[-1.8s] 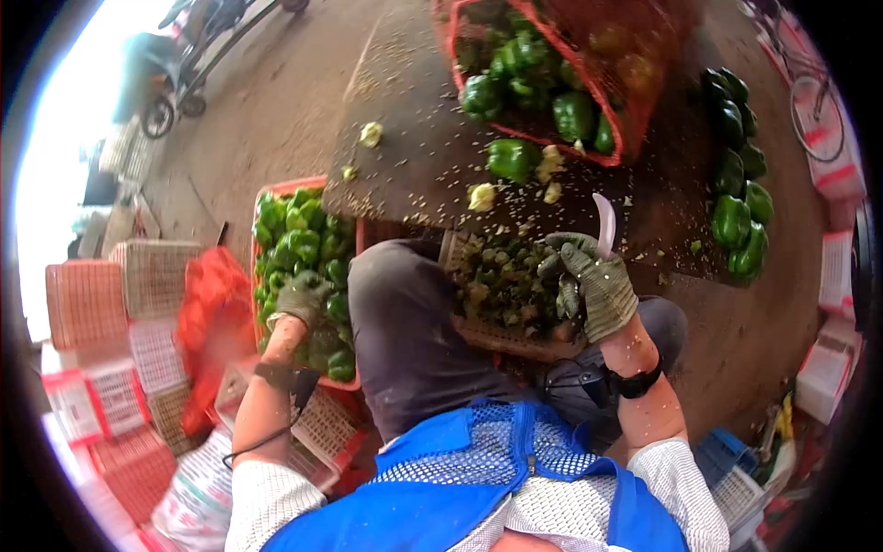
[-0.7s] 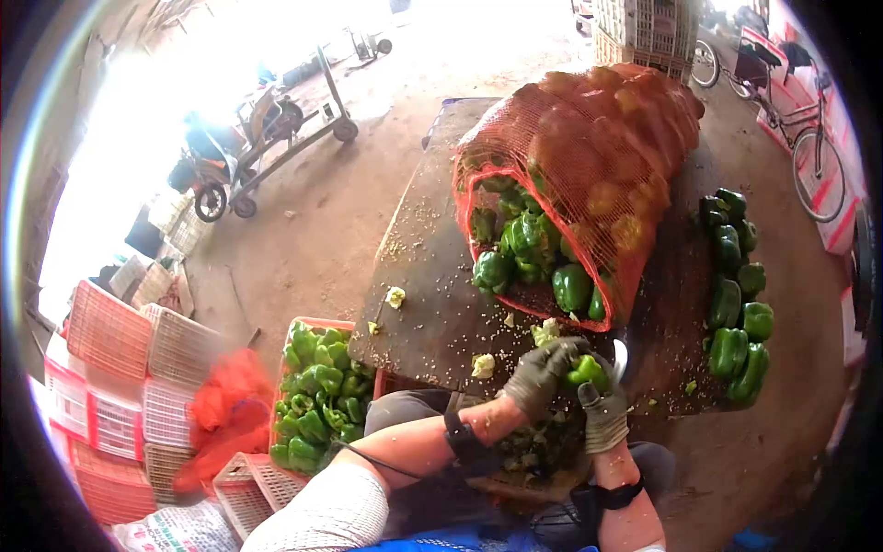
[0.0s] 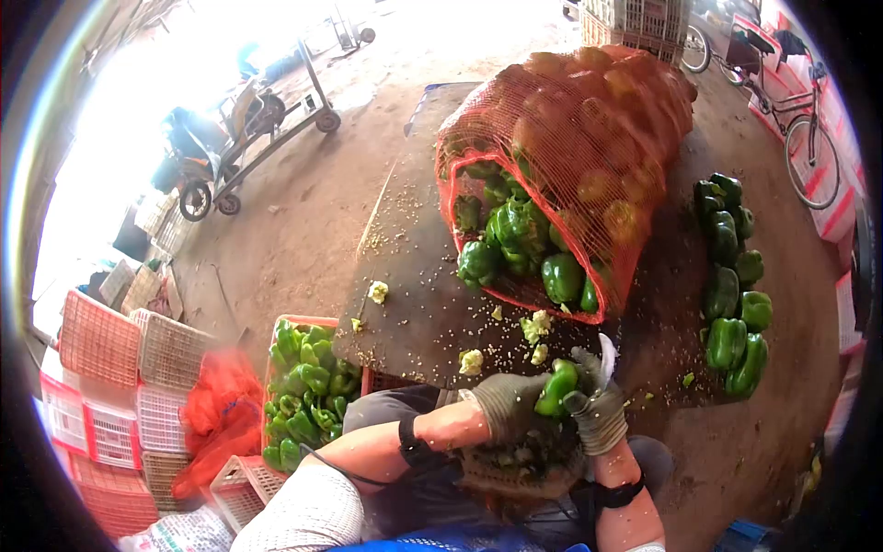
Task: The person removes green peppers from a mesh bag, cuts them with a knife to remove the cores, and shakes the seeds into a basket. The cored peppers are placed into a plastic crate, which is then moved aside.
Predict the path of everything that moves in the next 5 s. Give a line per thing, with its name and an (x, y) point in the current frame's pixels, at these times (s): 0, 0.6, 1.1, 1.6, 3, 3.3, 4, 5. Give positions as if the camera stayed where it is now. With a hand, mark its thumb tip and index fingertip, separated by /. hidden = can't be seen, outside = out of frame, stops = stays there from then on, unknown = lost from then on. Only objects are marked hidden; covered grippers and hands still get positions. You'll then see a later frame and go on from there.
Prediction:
curved knife: (607, 359) (566, 376) (574, 372) (600, 371) (496, 451) (509, 447) (574, 380) (588, 371)
small green pepper piece: (557, 389) (565, 412) (569, 402) (581, 396) (271, 466) hidden hidden hidden
dark green bell pepper: (477, 262) (477, 262) (477, 262) (477, 262) (477, 262) (477, 262) (477, 262) (541, 350)
left hand: (559, 418)/(568, 384) (536, 440)/(555, 428) (544, 431)/(557, 421) (554, 427)/(544, 428) (278, 471)/(265, 461) (336, 458)/(323, 439) (315, 439)/(307, 425) (566, 393)/(543, 311)
right hand: (565, 397)/(581, 346) (547, 414)/(563, 368) (548, 426)/(570, 370) (556, 416)/(574, 361) (473, 463)/(473, 445) (482, 460)/(484, 443) (541, 397)/(534, 392) (565, 398)/(573, 369)

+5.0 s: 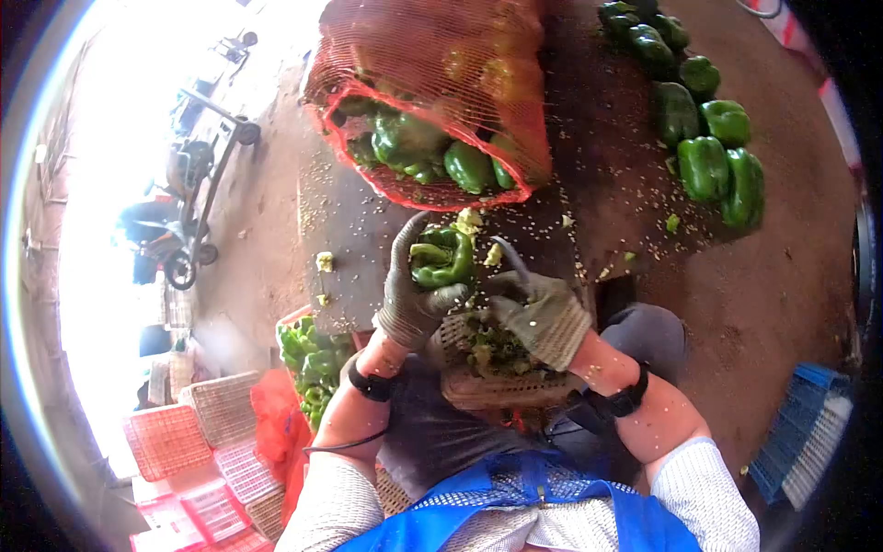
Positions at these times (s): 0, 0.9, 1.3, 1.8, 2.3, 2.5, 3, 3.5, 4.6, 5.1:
curved knife: (512, 259) (458, 288) (495, 246) (488, 239) (503, 230) (511, 232) (524, 250) (496, 236) (514, 232) (477, 296)
dark green bell pepper: (441, 258) (384, 220) (465, 265) (458, 269) (477, 279) (482, 270) (499, 282) (472, 270) (496, 290) (463, 332)
left hand: (470, 299)/(423, 217) (322, 226)/(388, 188) (447, 281)/(463, 227) (457, 265)/(460, 235) (476, 304)/(468, 240) (457, 274)/(472, 240) (479, 262)/(495, 259) (472, 296)/(455, 236) (271, 249)/(303, 233) (317, 447)/(313, 440)
right hand: (493, 300)/(494, 263) (456, 323)/(457, 308) (447, 307)/(481, 222) (447, 307)/(473, 226) (458, 320)/(480, 221) (473, 297)/(492, 215) (486, 303)/(489, 257) (468, 275)/(463, 251) (525, 289)/(517, 280) (477, 320)/(474, 317)

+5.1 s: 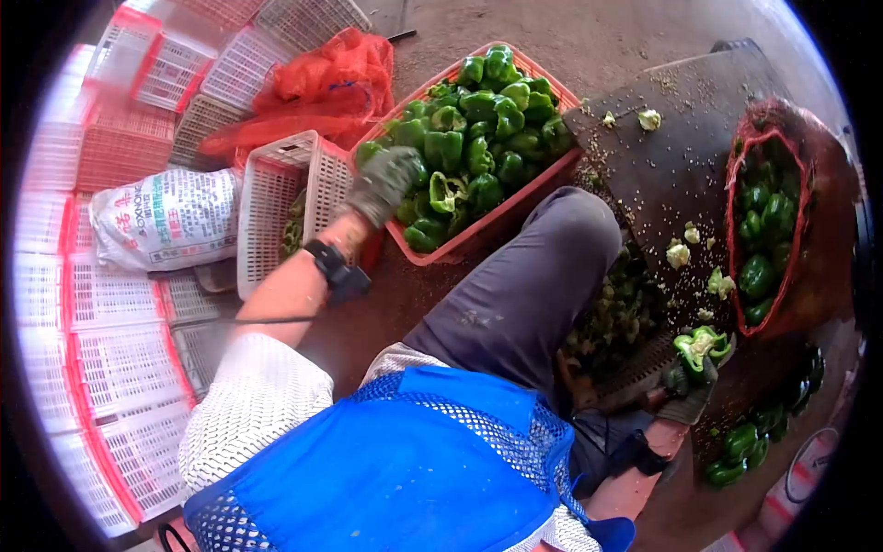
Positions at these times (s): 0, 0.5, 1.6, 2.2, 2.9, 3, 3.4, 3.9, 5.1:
curved knife: (726, 351) (744, 354) (758, 340) (762, 402) (770, 411) (771, 411) (736, 372) (721, 360) (760, 375)
dark green bell pepper: (701, 348) (708, 347) (752, 354) (730, 406) (739, 417) (743, 426) (722, 381) (713, 355) (733, 358)
left hand: (415, 165)/(420, 154) (473, 222)/(470, 175) (744, 390)/(747, 369) (772, 373)/(762, 343) (702, 427)/(765, 408) (691, 462)/(769, 416) (755, 374)/(736, 364) (752, 322)/(734, 339) (736, 376)/(728, 374)
right hand: (707, 355)/(695, 340) (714, 360)/(710, 337) (726, 361)/(778, 344) (725, 429)/(758, 364) (736, 456)/(745, 375) (728, 451)/(753, 375) (696, 390)/(732, 334) (684, 364)/(734, 333) (693, 399)/(763, 347)

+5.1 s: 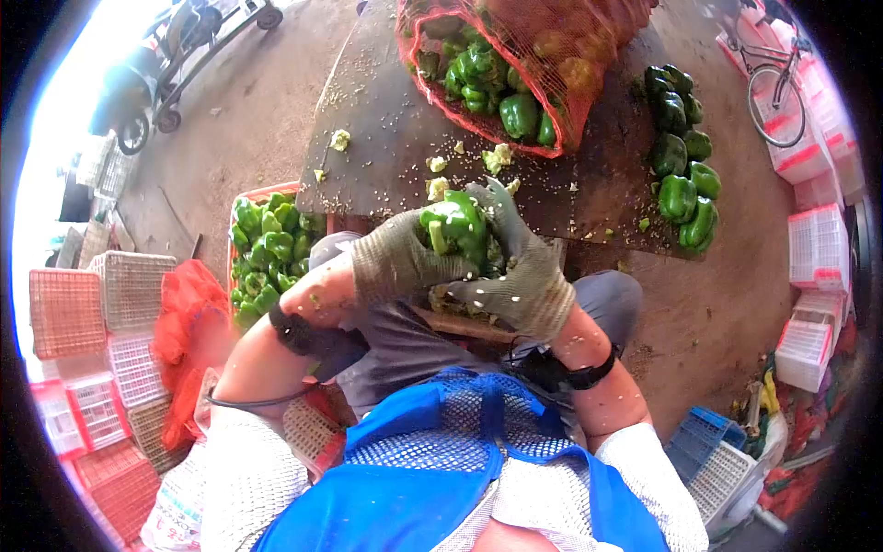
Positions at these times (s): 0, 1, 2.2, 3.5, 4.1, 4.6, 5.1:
curved knife: (499, 203) (624, 225) (499, 249) (505, 212) (399, 123) (623, 274) (617, 194)
dark green bell pepper: (457, 230) (578, 259) (274, 343) hidden hidden hidden hidden
left hand: (474, 235)/(492, 231) (513, 275)/(521, 193) (303, 341)/(280, 318) (313, 320)/(291, 303) (317, 310)/(300, 292) (263, 307)/(258, 291) (485, 125)/(476, 121)
right hand: (451, 294)/(479, 186) (588, 250)/(582, 223) (470, 278)/(472, 259) (467, 237)/(463, 228) (408, 207)/(413, 196) (587, 285)/(579, 264) (581, 201)/(574, 191)

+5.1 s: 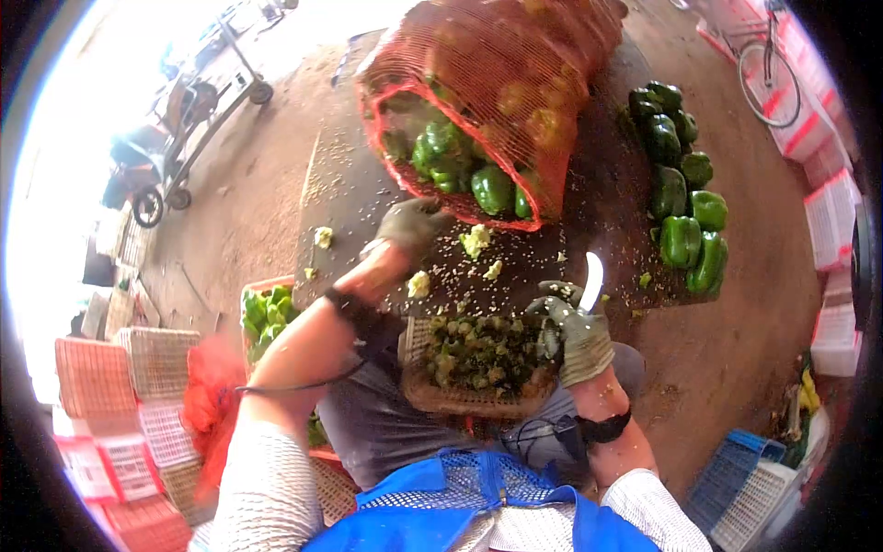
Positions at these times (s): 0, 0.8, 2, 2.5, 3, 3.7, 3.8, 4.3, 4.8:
curved knife: (592, 282) (583, 285) (505, 260) (468, 281) (511, 250) (513, 248) (531, 242) (549, 235) (545, 240)
large green bell pepper: (493, 189) (447, 228) (485, 240) (456, 220) (456, 239) (490, 280) (490, 280) (509, 269) (503, 268)
left hand: (449, 216)/(443, 209) (456, 223)/(447, 186) (500, 282)/(480, 218) (407, 195)/(441, 191) (408, 207)/(455, 199) (482, 292)/(488, 264) (472, 294)/(480, 267) (433, 214)/(443, 216) (484, 300)/(494, 273)
right hand: (549, 299)/(543, 285) (547, 307)/(561, 276) (480, 295)/(474, 274) (446, 300)/(442, 289) (468, 283)/(490, 235) (489, 301)/(501, 259) (501, 296)/(509, 257) (509, 269)/(517, 239) (519, 251)/(510, 253)

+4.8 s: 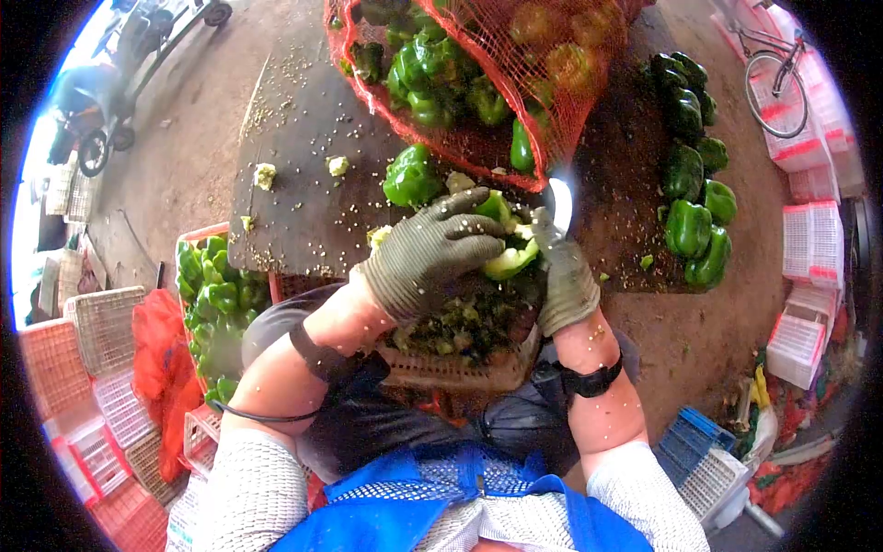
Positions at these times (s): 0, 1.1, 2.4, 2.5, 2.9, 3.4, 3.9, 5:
curved knife: (560, 207) (501, 491) (300, 340) (309, 337) (552, 252) (604, 238) (552, 225) (555, 232)
large green bell pepper: (505, 237) (434, 490) hidden hidden hidden hidden hidden hidden
green pepper half: (413, 177) (413, 177) (413, 177) (413, 177) (413, 177) (422, 157) (513, 234) (497, 274)
left hand: (480, 282)/(500, 249) (419, 502)/(467, 495) (249, 332)/(226, 317) (249, 337)/(227, 322) (272, 294)/(262, 256) (457, 164)/(445, 138) (519, 211)/(524, 181) (510, 272)/(541, 261)
right hand: (528, 217)/(509, 215) outside/(505, 387) (279, 365)/(305, 345) (268, 362)/(301, 334) (502, 273)/(487, 273) (563, 251)/(554, 237) (498, 264)/(513, 214) (496, 287)/(506, 227)

